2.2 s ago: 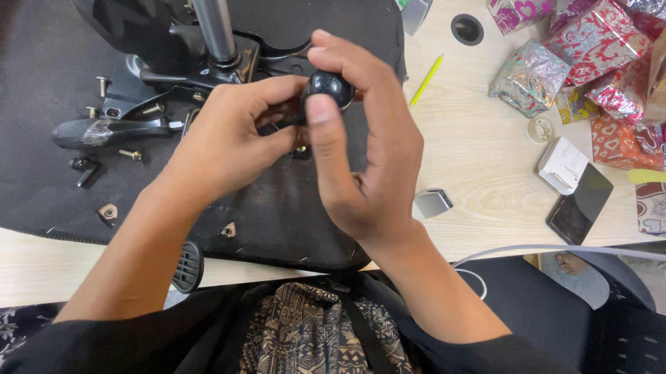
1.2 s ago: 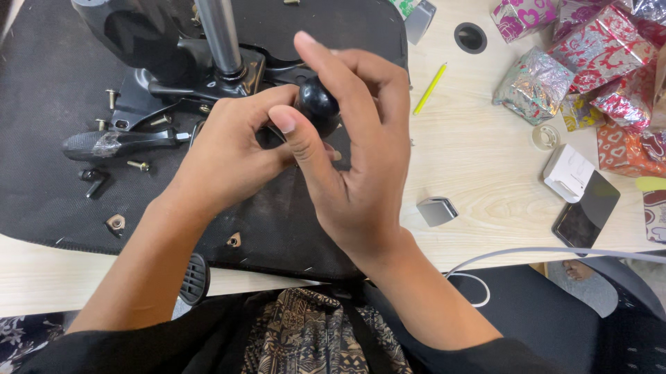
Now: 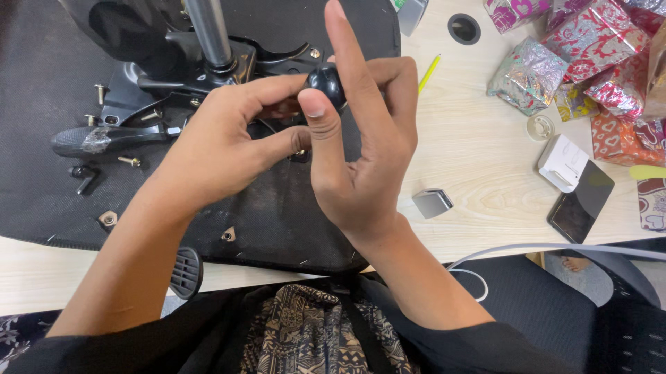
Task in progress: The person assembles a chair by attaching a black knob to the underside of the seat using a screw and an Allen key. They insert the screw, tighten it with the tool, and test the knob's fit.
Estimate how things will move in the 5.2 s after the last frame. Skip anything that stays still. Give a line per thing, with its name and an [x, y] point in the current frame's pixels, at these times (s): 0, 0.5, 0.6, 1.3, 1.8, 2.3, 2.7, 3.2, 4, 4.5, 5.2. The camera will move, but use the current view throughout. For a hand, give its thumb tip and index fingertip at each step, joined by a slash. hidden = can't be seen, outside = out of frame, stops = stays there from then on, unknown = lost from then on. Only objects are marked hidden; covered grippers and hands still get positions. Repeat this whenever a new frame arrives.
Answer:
screwdriver with round glossy black handle: [326, 84] [319, 89] [317, 91] [308, 96] [333, 97] [304, 99] [302, 98] [309, 83] [301, 93] [301, 93] [323, 132]
left hand: [311, 138]/[319, 82] [326, 135]/[318, 78] [321, 128]/[316, 76] [308, 144]/[312, 81] [322, 134]/[312, 86] [307, 150]/[311, 98] [309, 142]/[302, 104] [303, 138]/[311, 83] [319, 143]/[316, 99] [312, 133]/[307, 106] [316, 153]/[309, 122]
right hand: [303, 93]/[335, 32] [298, 102]/[316, 61] [286, 104]/[313, 60] [314, 103]/[303, 70] [293, 92]/[314, 63] [300, 117]/[313, 45] [253, 125]/[307, 74] [286, 102]/[312, 41] [274, 106]/[290, 49] [261, 110]/[280, 45] [331, 66]/[312, 128]

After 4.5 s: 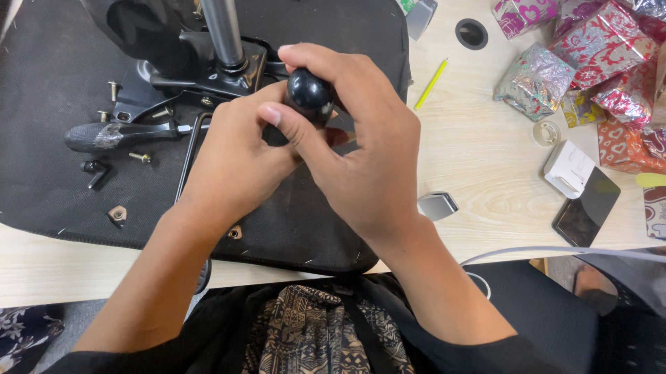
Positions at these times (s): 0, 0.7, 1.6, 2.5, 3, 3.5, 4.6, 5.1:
screwdriver with round glossy black handle: [310, 95] [331, 133] hidden [323, 80] [327, 92] [323, 84] [325, 101] [326, 89]
left hand: [319, 134]/[315, 107] [323, 154]/[316, 123] [316, 178]/[324, 143] [314, 137]/[319, 75] [317, 135]/[317, 77] [312, 125]/[316, 57] [332, 145]/[304, 88] [312, 131]/[316, 60]
right hand: [271, 111]/[293, 47] [343, 68]/[321, 129] [301, 82]/[315, 171] [309, 89]/[313, 41] [291, 113]/[324, 52] [306, 101]/[317, 59] [289, 118]/[315, 72] [308, 109]/[339, 39]

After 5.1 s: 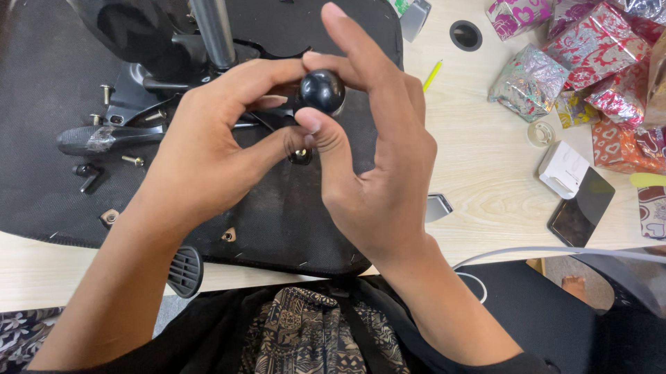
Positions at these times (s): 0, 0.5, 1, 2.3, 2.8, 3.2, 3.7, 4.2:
screwdriver with round glossy black handle: [322, 92] [331, 109] [339, 85] [330, 105] [333, 106] [338, 90] [333, 100] [328, 98]
left hand: [308, 134]/[311, 64] [339, 143]/[307, 88] [322, 135]/[330, 50] [335, 146]/[318, 84] [322, 145]/[316, 85] [314, 138]/[326, 68] [314, 130]/[323, 72] [331, 142]/[317, 80]
right hand: [304, 112]/[334, 43] [290, 116]/[312, 74] [322, 96]/[338, 60] [296, 110]/[321, 55] [299, 118]/[322, 65] [322, 99]/[333, 51] [304, 103]/[314, 71] [291, 111]/[316, 66]

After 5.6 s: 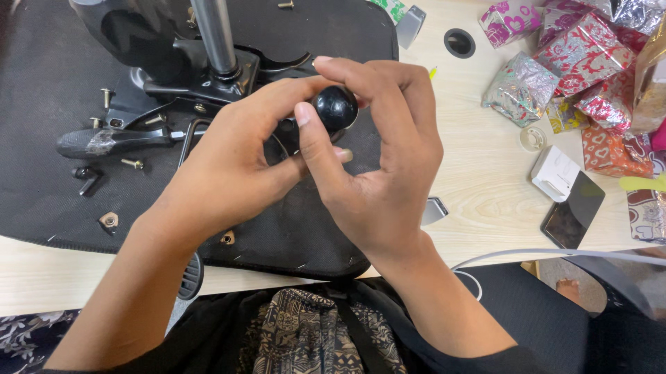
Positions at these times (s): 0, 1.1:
left hand: [327, 154]/[332, 81] [339, 152]/[307, 104]
right hand: [308, 112]/[325, 80] [289, 114]/[328, 88]

